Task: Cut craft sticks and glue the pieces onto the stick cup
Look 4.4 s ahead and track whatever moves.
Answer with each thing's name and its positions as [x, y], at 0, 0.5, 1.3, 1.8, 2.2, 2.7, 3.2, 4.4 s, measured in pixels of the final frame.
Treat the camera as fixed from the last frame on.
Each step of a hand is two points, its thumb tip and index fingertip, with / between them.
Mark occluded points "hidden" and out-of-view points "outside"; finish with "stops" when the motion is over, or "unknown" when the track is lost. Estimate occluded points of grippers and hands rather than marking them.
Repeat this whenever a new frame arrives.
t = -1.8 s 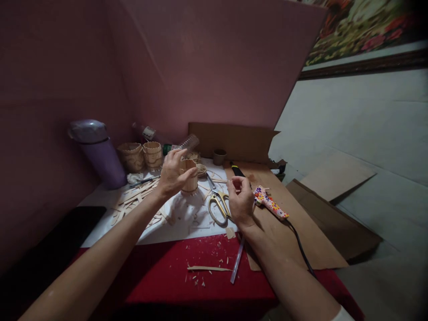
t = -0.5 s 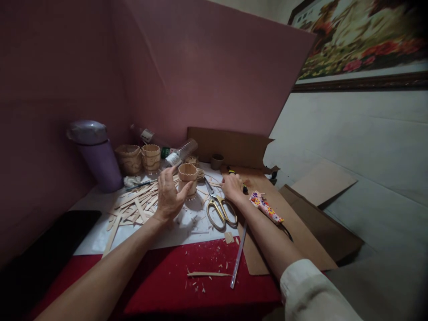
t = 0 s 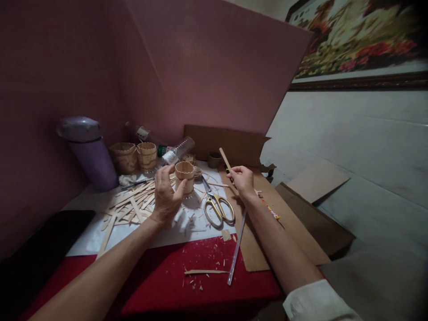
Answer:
wooden craft stick: [227, 163] [200, 182] [192, 195] [192, 194] [191, 194] [197, 198] [206, 216] [205, 219]
wooden craft stick piece: [220, 185] [220, 185] [220, 185] [220, 185] [220, 185] [220, 185] [216, 186] [187, 193]
left hand: [184, 179]/[177, 166] [193, 182]/[194, 184] [193, 179]/[193, 189] [197, 183]/[194, 189] [193, 181]/[192, 184] [191, 181]/[193, 189] [208, 216]/[198, 221] [188, 174]/[186, 184]
right hand: [230, 171]/[229, 172] [204, 190]/[208, 193] [197, 200]/[195, 203] [196, 202]/[198, 211] [204, 194]/[201, 205] [198, 202]/[201, 207] [224, 185]/[221, 184] [217, 207]/[219, 203]

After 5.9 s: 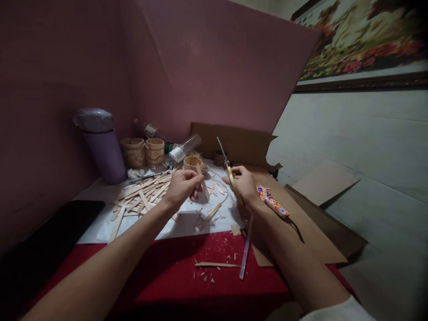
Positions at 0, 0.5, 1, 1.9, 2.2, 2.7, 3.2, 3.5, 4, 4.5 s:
gold-handled scissors: [231, 174] [220, 182] [229, 175] [231, 177] [236, 175] [225, 181] [210, 189] stops
wooden craft stick piece: [203, 185] [208, 214] [210, 198] [212, 182] [213, 178] [208, 179] [197, 165] stops
left hand: [208, 176]/[201, 186] [211, 203]/[205, 210] [212, 185]/[213, 192] [214, 181]/[209, 181] [219, 182]/[209, 191] [211, 174]/[206, 182] [199, 167]/[194, 172] [201, 170]/[194, 177] stops
right hand: [220, 176]/[227, 173] [224, 189]/[223, 182] [218, 182]/[223, 177] [215, 185]/[224, 175] [218, 182]/[228, 175] [211, 185]/[218, 181] [214, 195]/[203, 194] [219, 192]/[205, 198] [218, 194]/[201, 195] [223, 192]/[200, 196]

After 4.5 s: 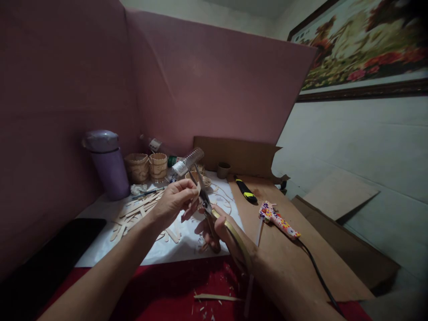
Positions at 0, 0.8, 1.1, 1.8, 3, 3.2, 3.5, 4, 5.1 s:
gold-handled scissors: [210, 210] [212, 213] [212, 216] [210, 213] [245, 198] [245, 198] [243, 199] [238, 198] [243, 199]
wooden craft stick piece: [199, 187] [201, 191] [201, 193] [200, 193] hidden hidden hidden [215, 207] [219, 210]
left hand: [200, 190]/[193, 197] [205, 192]/[196, 197] [205, 192]/[197, 197] [203, 193]/[195, 198] [199, 223]/[197, 228] [198, 219]/[196, 226] [206, 224]/[209, 225] [218, 208]/[213, 212] [223, 213]/[218, 219]
right hand: [222, 217]/[200, 216] [206, 221]/[205, 219] [195, 224]/[203, 222] [198, 219]/[200, 213] [234, 189]/[236, 199] [235, 191]/[233, 198] [232, 191]/[234, 201] [222, 202]/[229, 198] [223, 203]/[231, 196]

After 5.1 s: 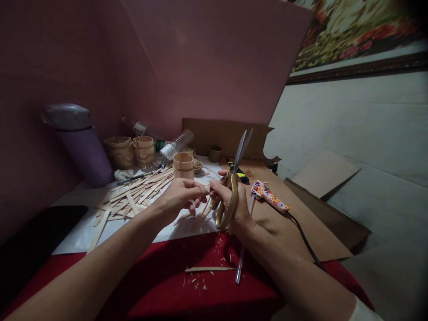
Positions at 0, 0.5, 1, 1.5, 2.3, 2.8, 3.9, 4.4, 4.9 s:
gold-handled scissors: [233, 175] [216, 181] [200, 191] [200, 193] [200, 193] [202, 196] [227, 178] stops
wooden craft stick piece: [208, 188] [199, 172] [188, 164] [187, 165] [189, 169] [189, 169] [203, 189] [207, 188] [207, 183]
left hand: [212, 190]/[207, 197] [200, 171]/[196, 176] [194, 162]/[185, 173] [192, 165]/[182, 173] [195, 167]/[184, 175] [194, 168]/[185, 175] [206, 193]/[201, 196] [208, 194]/[208, 186] [211, 184]/[206, 190]
right hand: [212, 180]/[220, 174] [208, 179]/[203, 180] [204, 187]/[195, 199] [200, 194]/[194, 202] [190, 199]/[196, 204] [182, 203]/[196, 204] [206, 187]/[213, 177] [210, 181]/[212, 177] [208, 184]/[214, 177]

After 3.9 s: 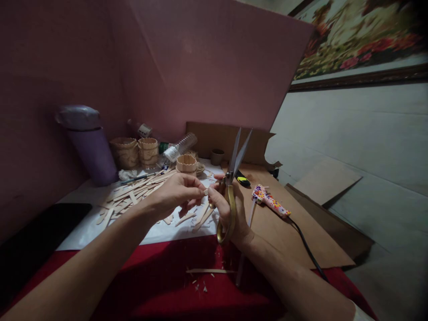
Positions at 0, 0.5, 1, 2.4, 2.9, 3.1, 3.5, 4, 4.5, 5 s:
craft stick cup: [187, 166] [187, 166] [187, 166] [187, 166] [187, 166] [187, 166] [187, 166] [187, 166] [187, 166] [171, 172]
gold-handled scissors: [229, 180] [231, 181] [232, 181] [201, 194] [201, 193] [201, 194] [201, 195] [223, 183] [214, 190] [217, 202]
wooden craft stick piece: [206, 191] [210, 189] [210, 185] [190, 169] [191, 171] [191, 171] [191, 171] [192, 172] [176, 161] [169, 158]
left hand: [209, 195]/[204, 197] [211, 195]/[211, 187] [214, 185]/[209, 191] [195, 168]/[187, 174] [197, 170]/[189, 175] [196, 171]/[190, 176] [195, 172]/[190, 175] [192, 173]/[192, 172] [179, 164]/[175, 161] [175, 157]/[168, 160]
right hand: [209, 188]/[216, 179] [213, 183]/[214, 180] [211, 185]/[217, 180] [201, 199]/[200, 214] [200, 197]/[196, 206] [195, 198]/[195, 204] [190, 201]/[192, 203] [210, 181]/[214, 189] [219, 196]/[218, 197] [189, 168]/[189, 173]

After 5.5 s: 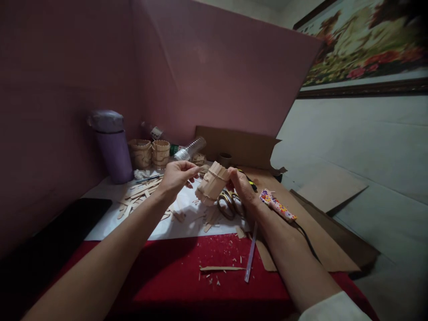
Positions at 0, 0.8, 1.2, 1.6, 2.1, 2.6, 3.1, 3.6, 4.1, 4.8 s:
craft stick cup: [213, 183] [228, 182] [228, 183] [226, 180] [222, 183] [221, 186] [219, 186] [220, 188] [220, 175] [217, 176]
wooden craft stick piece: [200, 169] [208, 174] [211, 176] [213, 179] [210, 180] [206, 180] [209, 183] hidden hidden hidden
left hand: [209, 169]/[199, 172] [211, 177]/[205, 177] [215, 179]/[207, 181] [219, 180]/[212, 183] [215, 180]/[208, 182] [209, 180]/[203, 181] [214, 182]/[207, 185] [214, 185]/[212, 185] [219, 186]/[208, 168] [201, 166]/[211, 169]
right hand: [232, 169]/[227, 182] [253, 165]/[234, 179] [252, 166]/[233, 180] [250, 165]/[233, 181] [236, 164]/[226, 184] [220, 170]/[220, 179] [210, 179]/[218, 177] [210, 180]/[216, 176] [217, 180]/[220, 158] [239, 164]/[224, 164]

